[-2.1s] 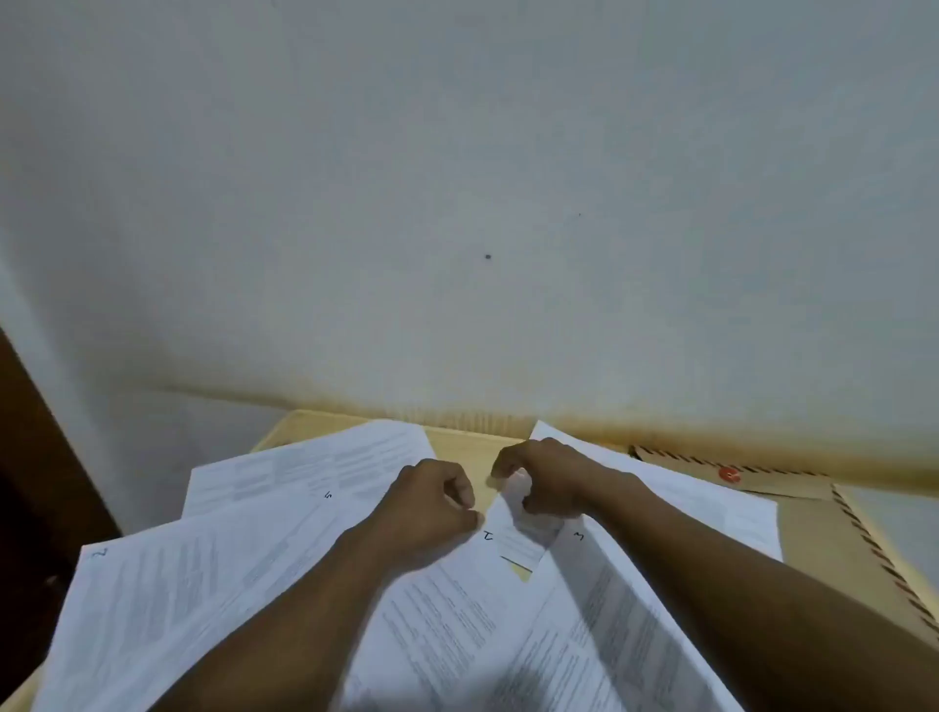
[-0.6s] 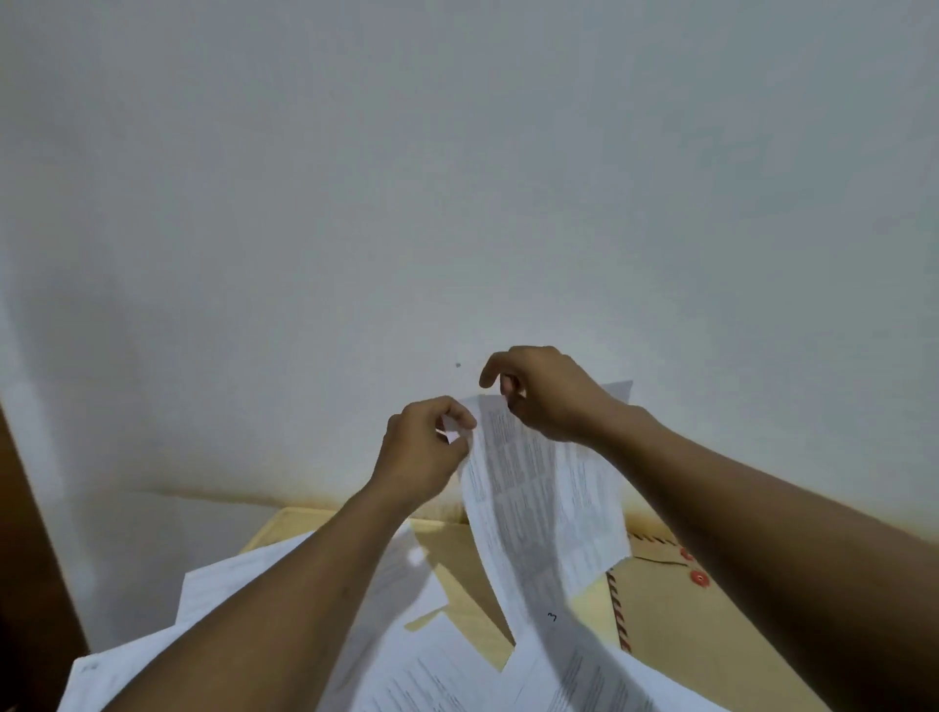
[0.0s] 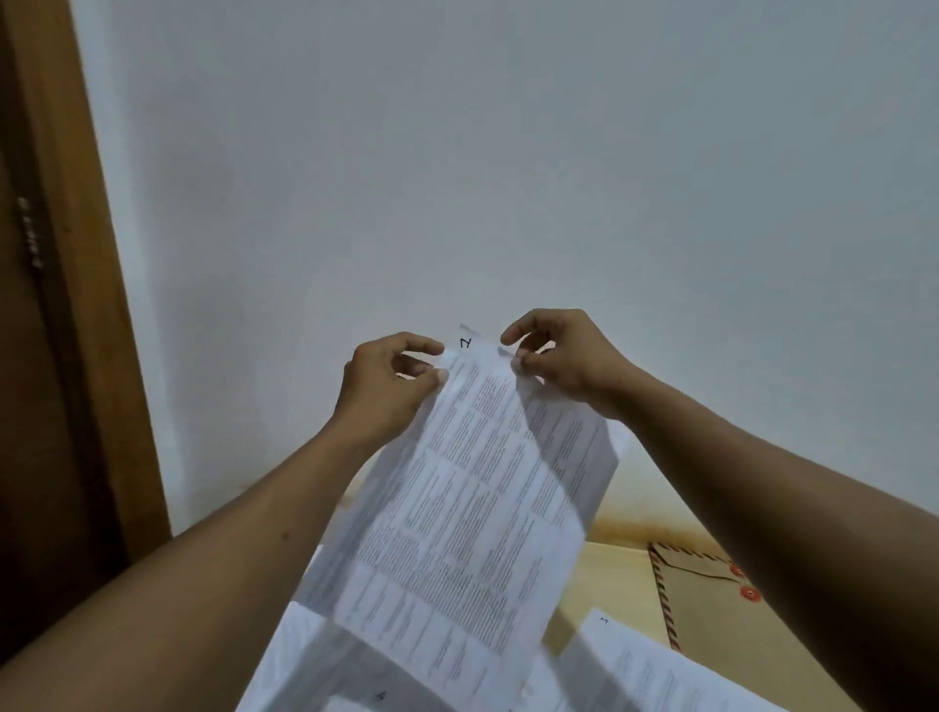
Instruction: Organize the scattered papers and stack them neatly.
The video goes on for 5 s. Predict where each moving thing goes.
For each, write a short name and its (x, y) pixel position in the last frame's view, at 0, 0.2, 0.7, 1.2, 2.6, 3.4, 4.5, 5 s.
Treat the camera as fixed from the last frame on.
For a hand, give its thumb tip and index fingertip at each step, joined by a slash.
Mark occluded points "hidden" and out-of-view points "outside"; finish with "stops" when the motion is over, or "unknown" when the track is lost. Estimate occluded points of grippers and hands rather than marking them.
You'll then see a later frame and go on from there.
printed sheet marked 1: (462, 529) (404, 603) outside outside (263, 647) (303, 541) (398, 587) (418, 652)
printed sheet marked 2: (279, 661) (279, 661) (279, 661) (279, 661) (268, 492) (353, 386) (256, 690) hidden
left hand: (445, 370)/(443, 352) (397, 445)/(396, 432) (334, 645)/(338, 631) (322, 628)/(326, 617) (233, 536)/(238, 520) (306, 399)/(313, 383) (392, 446)/(395, 435) (410, 529)/(413, 512)
right hand: (521, 361)/(507, 348) (474, 442)/(459, 425) (436, 593)/(425, 587) (406, 570)/(397, 562) (323, 484)/(300, 485) (392, 411)/(379, 413) (462, 450)/(462, 446) (481, 519)/(484, 535)

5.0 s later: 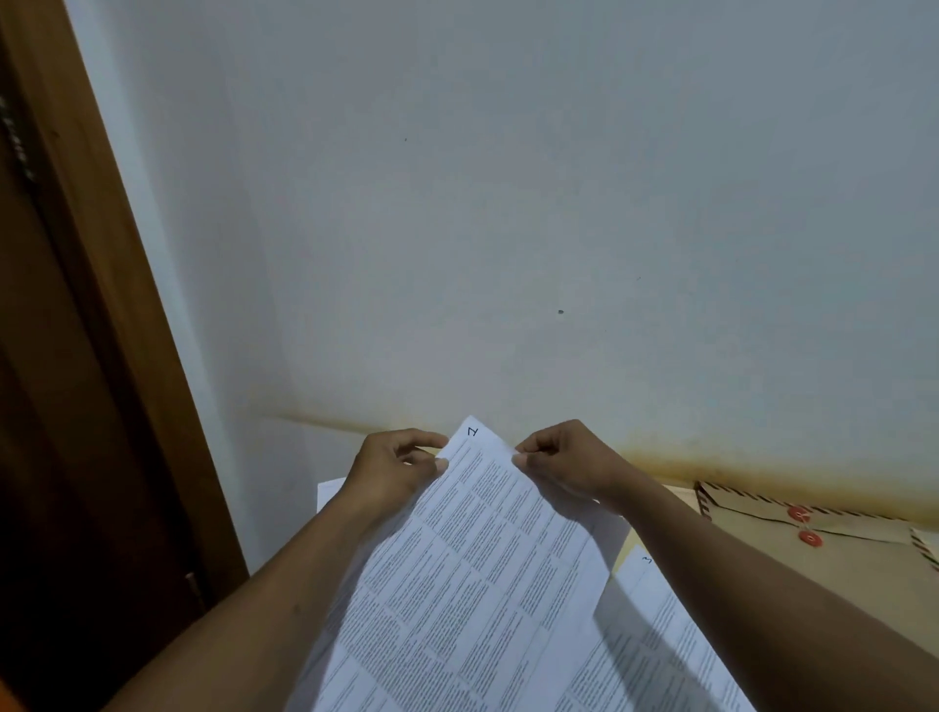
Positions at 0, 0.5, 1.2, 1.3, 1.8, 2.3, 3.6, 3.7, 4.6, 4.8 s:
printed sheet marked 1: (455, 587) (437, 620) (477, 633) (482, 633) (485, 628) stops
left hand: (444, 466)/(446, 448) (427, 494)/(434, 478) (465, 499)/(469, 481) (472, 503)/(474, 483) (481, 490)/(483, 477) (480, 482)/(489, 470) (480, 493)/(490, 470) (482, 493)/(490, 470) (477, 486)/(482, 469) (479, 482)/(482, 467)
right hand: (520, 456)/(523, 473) (505, 493)/(497, 497) (551, 501)/(532, 496) (553, 500)/(535, 496) (550, 485)/(534, 493) (566, 501)/(541, 489) (552, 485)/(538, 485) (552, 485)/(537, 485) (558, 494)/(535, 479) (556, 493)/(533, 480)

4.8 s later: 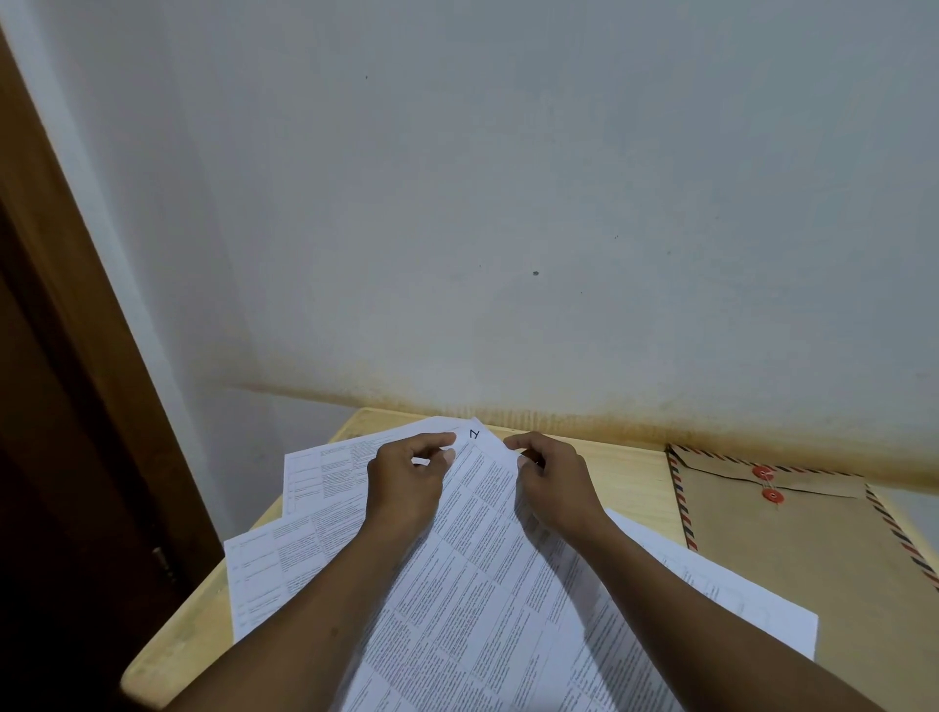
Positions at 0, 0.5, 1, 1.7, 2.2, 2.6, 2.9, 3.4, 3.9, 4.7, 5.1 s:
printed sheet marked 1: (461, 590) (461, 591) (471, 596) (528, 627) (555, 602) (554, 587) (548, 584) (537, 578) (531, 574) (518, 572) (491, 575)
printed sheet marked 3: (628, 642) (628, 642) (628, 642) (706, 672) (726, 593) (725, 587) (711, 592) (690, 581) hidden hidden hidden
left hand: (450, 449)/(453, 434) (446, 450)/(450, 436) (452, 463)/(461, 441) (514, 500)/(527, 479) (544, 476)/(555, 457) (542, 459)/(549, 440) (539, 460)/(546, 442) (523, 445)/(528, 429) (520, 450)/(524, 421) (505, 446)/(512, 419) (481, 445)/(487, 419)
right hand: (529, 459)/(506, 446) (529, 454)/(506, 443) (538, 457)/(513, 446) (637, 535)/(627, 499) (627, 475)/(606, 457) (618, 442)/(594, 436) (606, 436)/(579, 432) (590, 437)/(579, 434) (606, 450)/(580, 445) (596, 452)/(568, 447) (564, 450)/(544, 447)

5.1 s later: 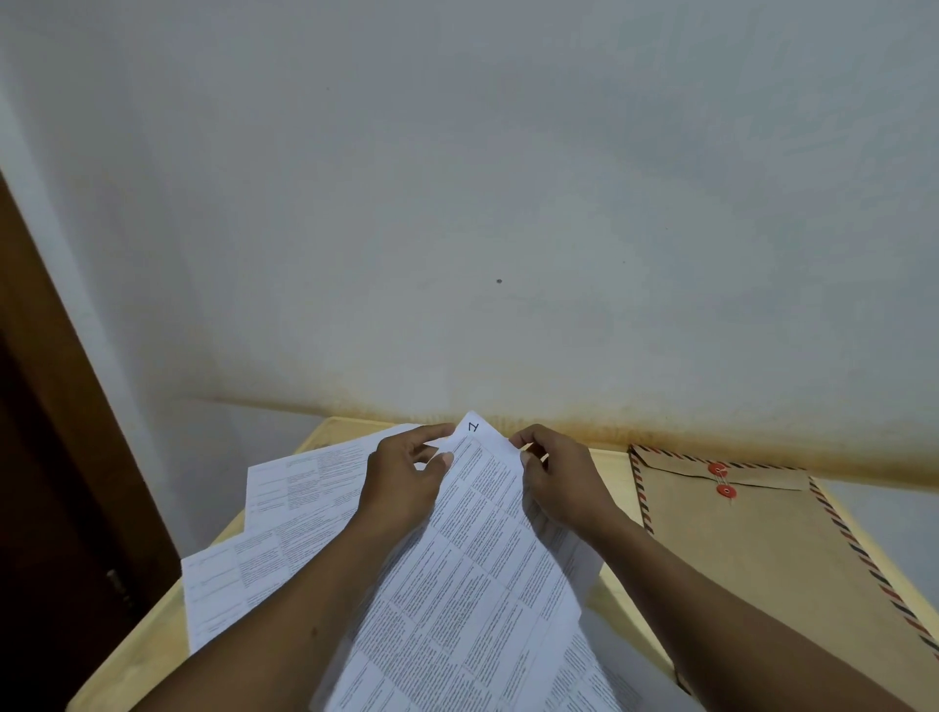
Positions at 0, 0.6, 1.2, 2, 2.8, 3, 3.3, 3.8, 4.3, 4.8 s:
printed sheet marked 1: (458, 580) (330, 664) (349, 666) (347, 651) (471, 575) (488, 571) (492, 569) (487, 570) stops
printed sheet marked 4: (609, 675) (609, 675) (538, 669) (504, 589) (582, 504) (538, 442) hidden hidden hidden hidden
left hand: (448, 451)/(453, 425) (310, 562)/(325, 540) (335, 561)/(347, 538) (340, 538)/(351, 513) (453, 449)/(458, 426) (471, 449)/(476, 425) (480, 450)/(485, 424) (480, 456)/(485, 432) (476, 455)/(482, 429) (469, 443)/(476, 425)
right hand: (530, 453)/(509, 451) (454, 554)/(443, 528) (443, 573)/(433, 521) (490, 489)/(472, 488) (589, 475)/(579, 488) (567, 452)/(585, 480) (548, 454)/(549, 467) (544, 457)/(535, 472) (539, 451)/(517, 440) (541, 450)/(521, 430)

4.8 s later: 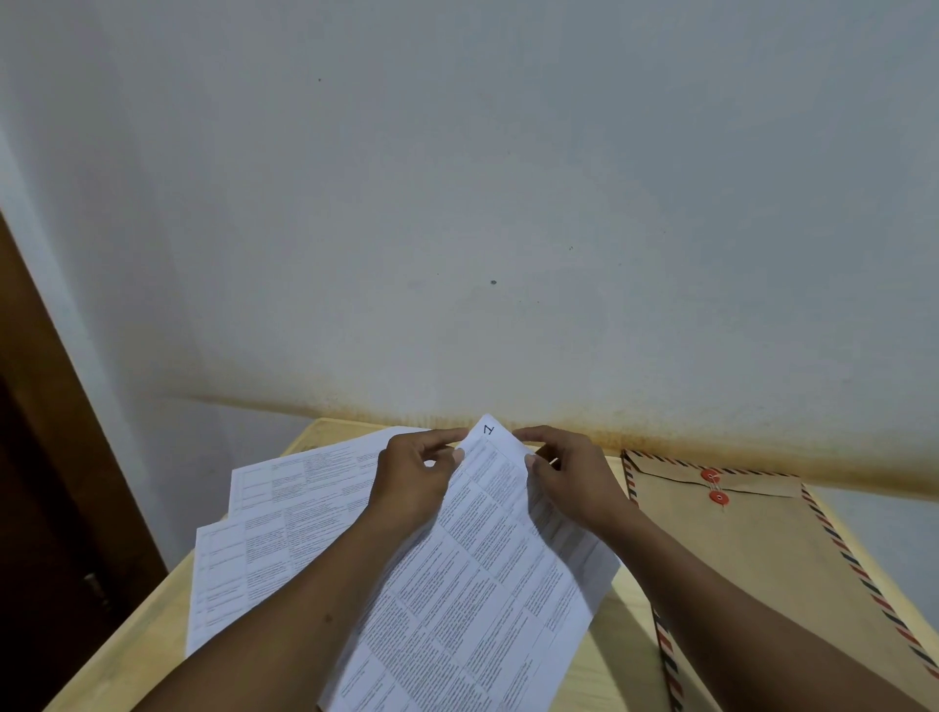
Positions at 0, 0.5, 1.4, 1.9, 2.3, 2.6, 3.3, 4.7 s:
printed sheet marked 1: (469, 577) (468, 570) (463, 567) (459, 563) (455, 558) (456, 560) (431, 575) (356, 622)
printed sheet marked 5: (267, 562) (267, 562) (267, 562) (267, 562) (267, 562) (267, 562) (267, 562) (413, 494)
left hand: (459, 448)/(467, 429) (457, 447)/(463, 420) (453, 449)/(458, 415) (438, 440)/(445, 411) (431, 437)/(438, 406) (436, 438)/(441, 408) (403, 450)/(406, 424) (356, 510)/(364, 482)
right hand: (533, 455)/(512, 435) (550, 466)/(523, 450) (543, 456)/(517, 436) (551, 457)/(527, 432) (575, 465)/(550, 437) (571, 466)/(543, 439) (527, 467)/(510, 453) (452, 530)/(452, 472)

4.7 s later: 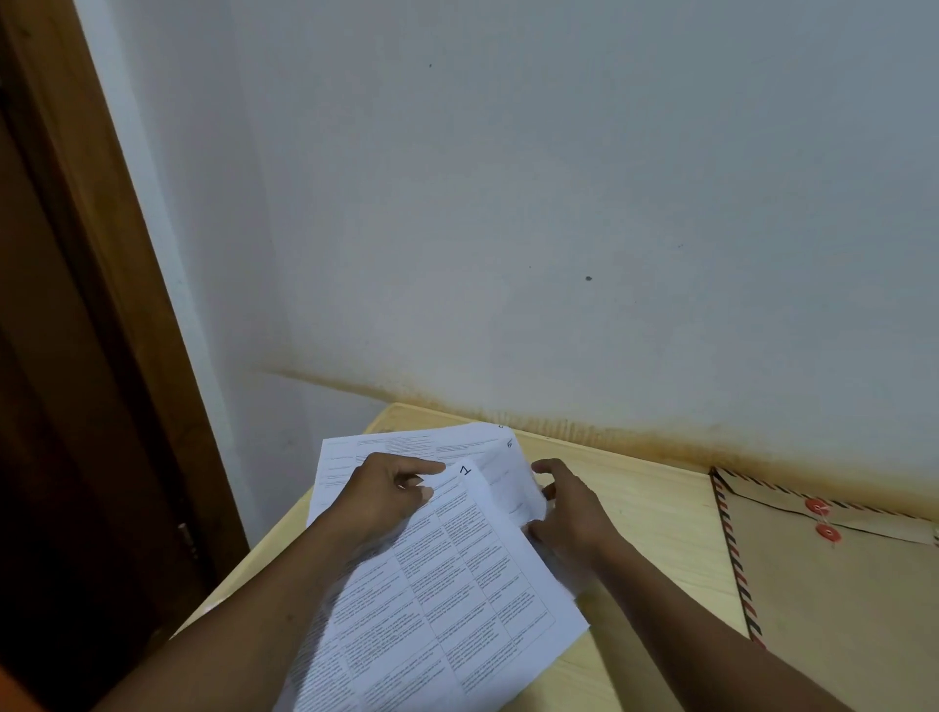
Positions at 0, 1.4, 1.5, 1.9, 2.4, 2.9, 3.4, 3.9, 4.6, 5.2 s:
printed sheet marked 1: (433, 609) (465, 575) (465, 577) (459, 571) (422, 576) (443, 588) (467, 586) (488, 569) stops
printed sheet marked 5: (506, 492) (613, 577) (616, 579) (602, 575) hidden hidden hidden hidden hidden hidden
printed sheet marked 6: (403, 445) (403, 445) (403, 445) (403, 445) (490, 446) (538, 491) (553, 484) (573, 446) (656, 576) hidden
left hand: (436, 499)/(445, 472) (468, 453)/(477, 434) (469, 459)/(481, 438) (467, 447)/(475, 428) (421, 465)/(431, 439) (437, 481)/(451, 459) (463, 486)/(476, 464) (482, 460)/(500, 436) (497, 452)/(509, 429) (496, 456)/(506, 427)
right hand: (530, 531)/(530, 471) (541, 497)/(520, 501) (540, 497)/(518, 504) (541, 485)/(526, 478) (522, 478)/(505, 484) (549, 522)/(565, 522) (556, 529)/(562, 488) (592, 495)/(565, 483) (568, 480)/(551, 486) (570, 482)/(556, 468)

